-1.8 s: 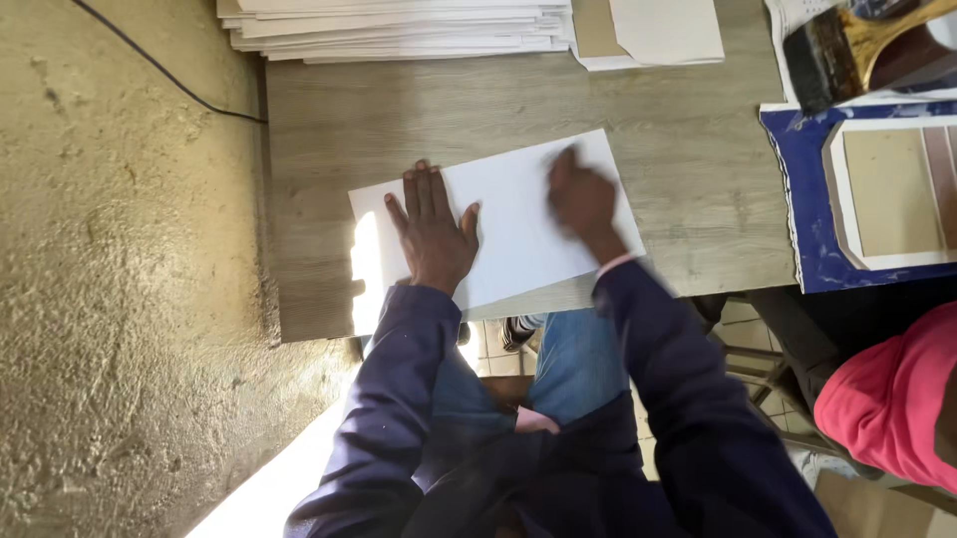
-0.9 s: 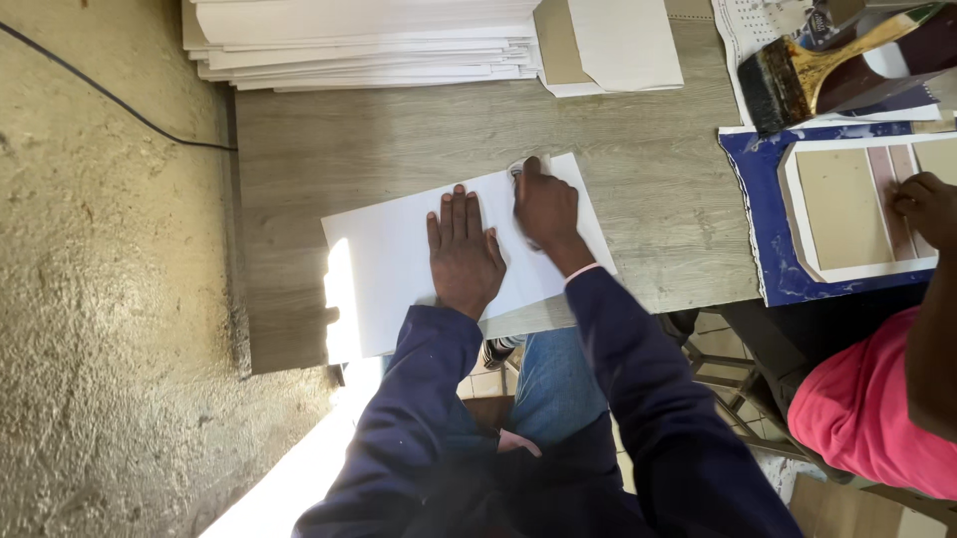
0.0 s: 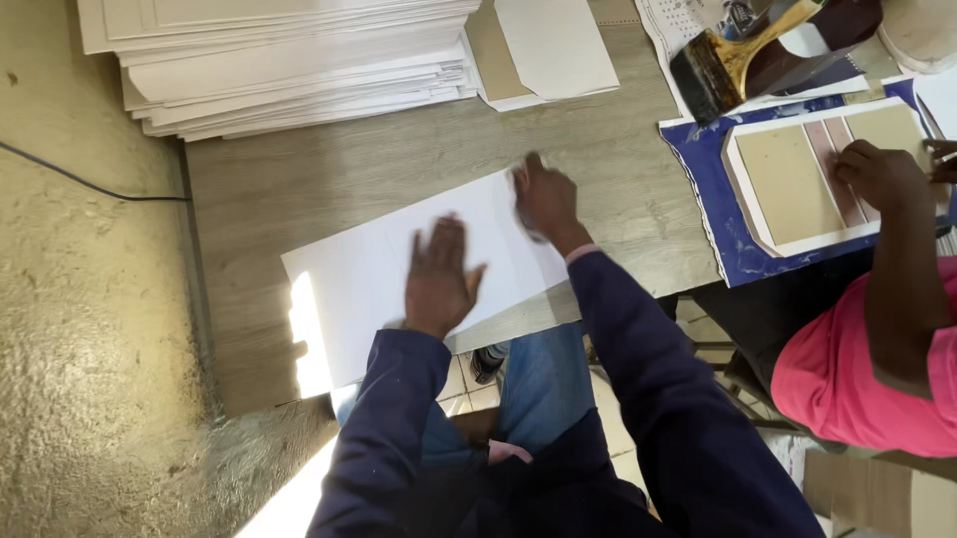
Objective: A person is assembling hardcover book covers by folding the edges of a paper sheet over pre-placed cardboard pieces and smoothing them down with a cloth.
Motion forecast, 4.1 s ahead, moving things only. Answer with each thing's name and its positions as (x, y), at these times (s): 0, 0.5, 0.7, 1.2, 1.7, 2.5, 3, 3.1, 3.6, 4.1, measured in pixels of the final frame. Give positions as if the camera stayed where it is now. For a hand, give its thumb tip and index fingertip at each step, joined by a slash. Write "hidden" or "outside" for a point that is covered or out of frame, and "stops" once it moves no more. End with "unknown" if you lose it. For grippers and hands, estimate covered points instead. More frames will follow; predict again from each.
white paper-wrapped book cover: (434, 276) (434, 277) (424, 276) (408, 289) (426, 279) (440, 276) (427, 279) (418, 291) (416, 284) (444, 338)
crumpled white cloth: (529, 187) (378, 267) (450, 237) (469, 230) (431, 231) (358, 451) (362, 304) (353, 354) (470, 293) (263, 391)
left hand: (486, 265)/(462, 224) (429, 321)/(433, 304) (351, 288)/(330, 256) (489, 315)/(474, 272) (395, 322)/(388, 286) (335, 285)/(293, 256) (476, 294)/(444, 268) (477, 290)/(437, 255) (475, 300)/(454, 277) (216, 381)/(224, 380)
right hand: (513, 173)/(528, 175) (377, 271)/(371, 254) (449, 241)/(453, 229) (456, 193)/(460, 177) (443, 232)/(431, 215) (349, 439)/(354, 428) (356, 317)/(344, 294) (353, 338)/(340, 324) (473, 290)/(477, 279) (461, 400)/(424, 382)

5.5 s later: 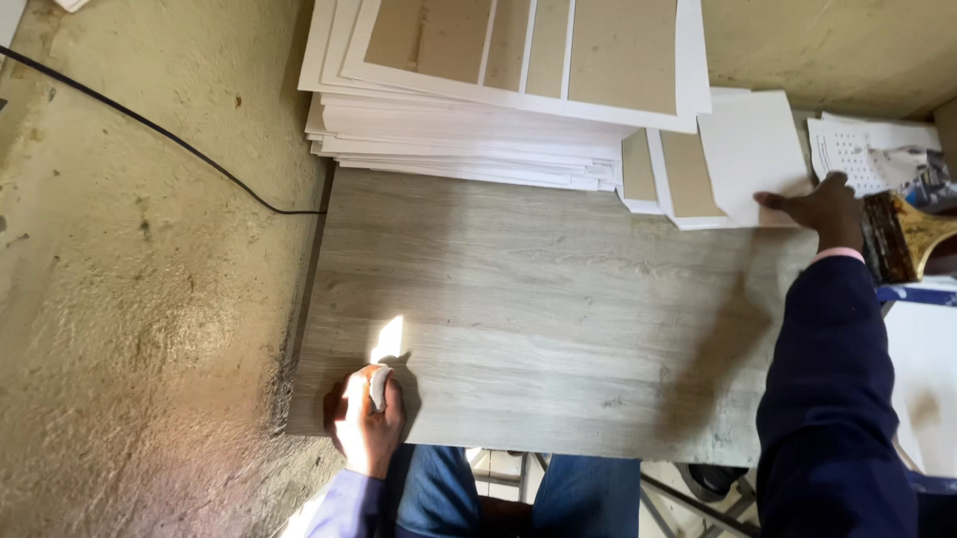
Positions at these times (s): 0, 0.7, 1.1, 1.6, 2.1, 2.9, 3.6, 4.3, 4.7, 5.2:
crumpled white cloth: (378, 386) (383, 380) (382, 376) (454, 290) (509, 261) stops
book cover with pink spine strips: (728, 158) (707, 148) (716, 179) (627, 400) (538, 438) (513, 460) (523, 445) (513, 404) (518, 427) (519, 381)
left hand: (384, 370)/(386, 370) (387, 368)/(387, 370) (387, 366)/(386, 370) (473, 293)/(461, 290) (387, 435)/(380, 457) (455, 494)/(464, 450) (377, 456)/(383, 402) (388, 333)/(383, 340) (389, 378)/(384, 334) (409, 300)/(409, 286)
right hand: (760, 194)/(834, 183) (755, 173)/(759, 195) (751, 222)/(752, 237) (702, 479)/(681, 460) (628, 471)/(615, 472) (602, 491)/(579, 457) (699, 420)/(610, 408) (653, 346)/(650, 325) (649, 346)/(646, 319) (624, 305)/(618, 286)

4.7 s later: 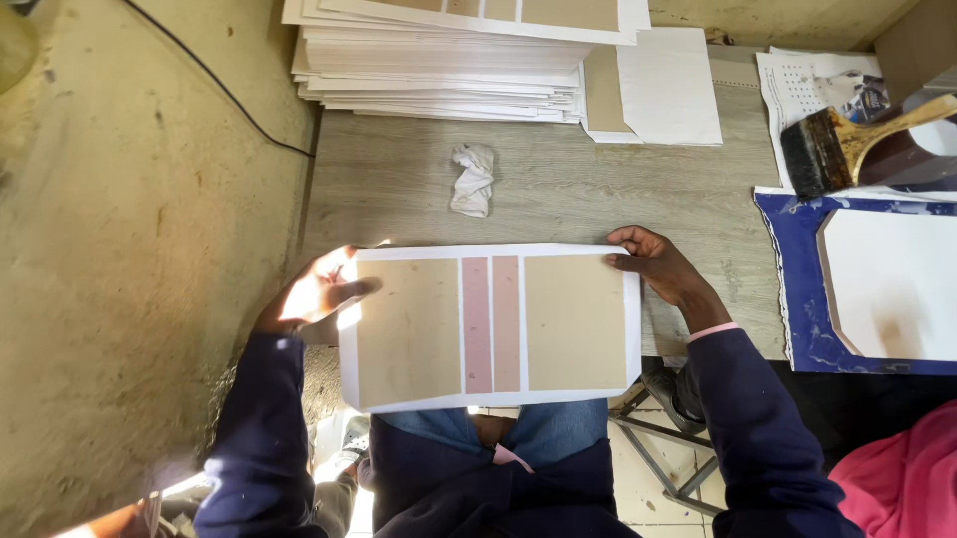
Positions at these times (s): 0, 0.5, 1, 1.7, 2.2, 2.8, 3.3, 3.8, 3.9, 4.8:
crumpled white cloth: (473, 179) (473, 179) (473, 179) (473, 179) (473, 179) (473, 179) (462, 174) (544, 212) (489, 203) (373, 208)
book cover with pink spine strips: (490, 324) (492, 294) (493, 298) (496, 297) (496, 298) (491, 302) (489, 303) (486, 301) (492, 300) (497, 300)
left hand: (374, 288)/(369, 256) (393, 234)/(393, 224) (453, 237)/(457, 222) (504, 258)/(507, 231) (502, 258)/(509, 242) (489, 256)/(497, 237) (448, 248)/(449, 236) (445, 244)/(445, 238) (444, 245)/(440, 233) (431, 264)/(423, 256)
right hand: (610, 260)/(607, 238) (589, 231)/(584, 216) (494, 259)/(507, 212) (510, 257)/(514, 244) (520, 258)/(533, 241) (535, 264)/(576, 236) (469, 206)/(463, 179) (547, 231)/(547, 225) (481, 234)/(483, 222) (384, 229)/(388, 228)

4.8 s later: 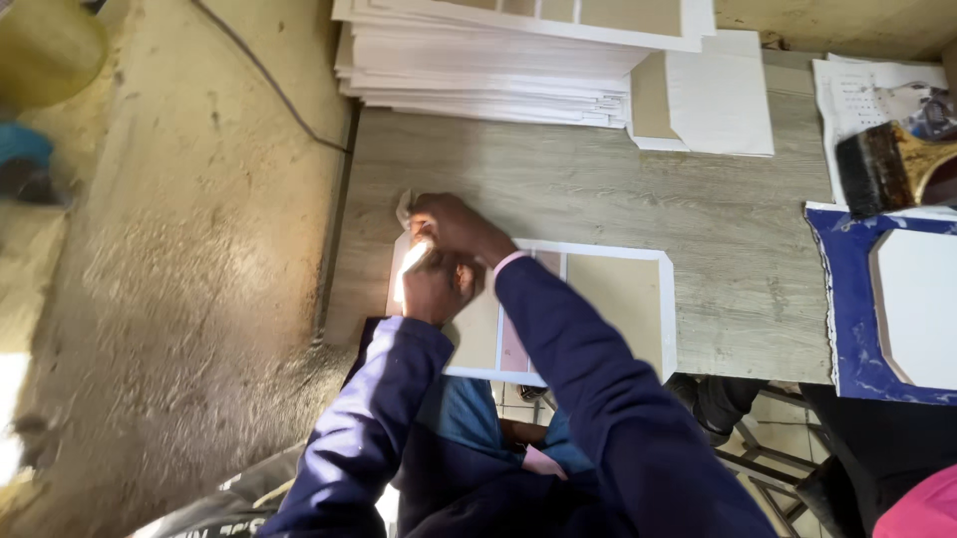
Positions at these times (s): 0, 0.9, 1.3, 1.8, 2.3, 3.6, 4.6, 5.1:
crumpled white cloth: (407, 212) (515, 163) (515, 163) (515, 163) (515, 163) (515, 163) (524, 191) (533, 229)
book cover with pink spine strips: (529, 311) (497, 356) (533, 380) (556, 318) (524, 300) (523, 310) (524, 290) (517, 313)
left hand: (463, 271)/(455, 263) (406, 345)/(385, 340) (501, 386)/(442, 305) (444, 296)/(431, 282) (456, 240)/(462, 225) (477, 262)/(478, 244) (463, 259)/(453, 234) (464, 261)/(465, 244)
right hand: (417, 234)/(421, 233) (534, 204)/(571, 156) (477, 335)/(484, 322) (675, 222)/(670, 212) (531, 273)/(550, 233) (551, 284)/(577, 249) (523, 226)/(519, 211) (522, 254)/(517, 227)

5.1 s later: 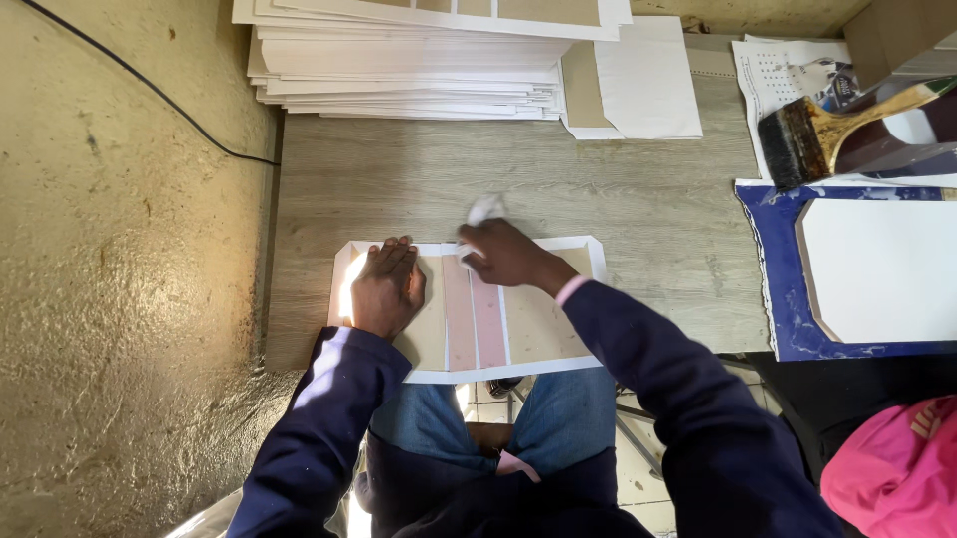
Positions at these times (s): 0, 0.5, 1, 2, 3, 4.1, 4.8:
crumpled white cloth: (480, 223) (569, 218) (505, 229) (395, 201) (400, 140) stops
book cover with pink spine strips: (473, 309) (480, 321) (479, 324) (482, 320) (501, 371) (462, 348) (467, 347)
left hand: (413, 262)/(412, 245) (415, 266)/(418, 252) (411, 270)/(413, 259) (426, 284)/(422, 272) (387, 268)/(375, 243) (376, 225)/(382, 219) (383, 229)/(391, 224)
right hand: (474, 249)/(465, 222) (561, 241)/(556, 224) (493, 265)/(482, 242) (390, 251)/(380, 237) (523, 235)/(514, 225) (527, 204)/(521, 209) (532, 206)/(524, 213)

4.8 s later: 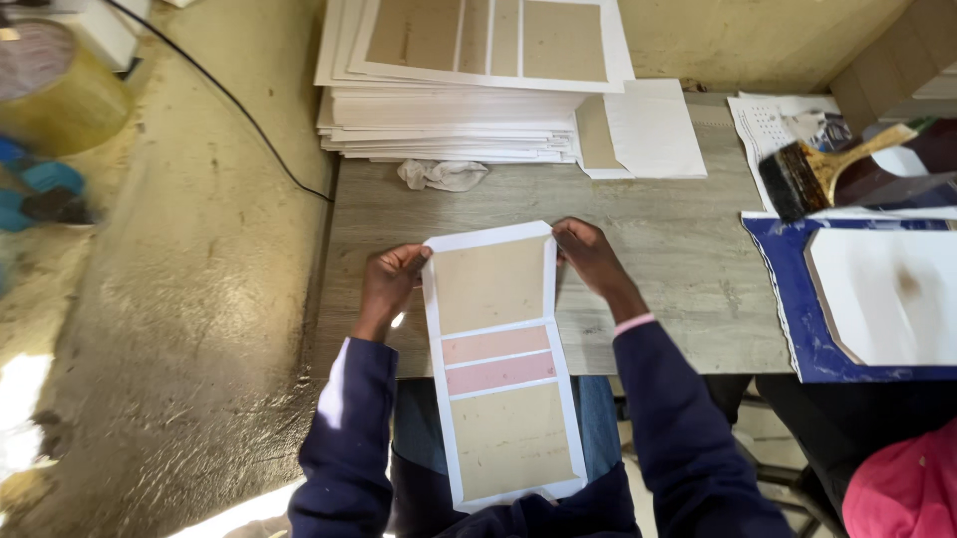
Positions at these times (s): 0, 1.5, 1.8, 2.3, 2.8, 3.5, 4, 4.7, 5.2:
crumpled white cloth: (443, 175) (420, 205) (555, 230) (569, 215) stops
book cover with pink spine strips: (498, 359) (505, 370) (505, 370) (530, 345) (524, 373) (518, 385) (516, 390) (507, 393) (501, 384)
left hand: (426, 249)/(432, 246) (465, 283)/(467, 264) (456, 282)/(464, 273) (379, 292)/(392, 279) (378, 261)/(414, 233) (448, 270)/(456, 270) (442, 275)/(444, 271) (419, 281)/(431, 280) (435, 276)/(445, 272)
right hand: (558, 232)/(550, 237) (438, 232)/(434, 223) (574, 249)/(558, 236) (482, 464)/(491, 467) (612, 224)/(617, 210) (568, 259)/(568, 255) (566, 261)/(561, 272) (549, 259)/(539, 262) (465, 295)/(476, 266)

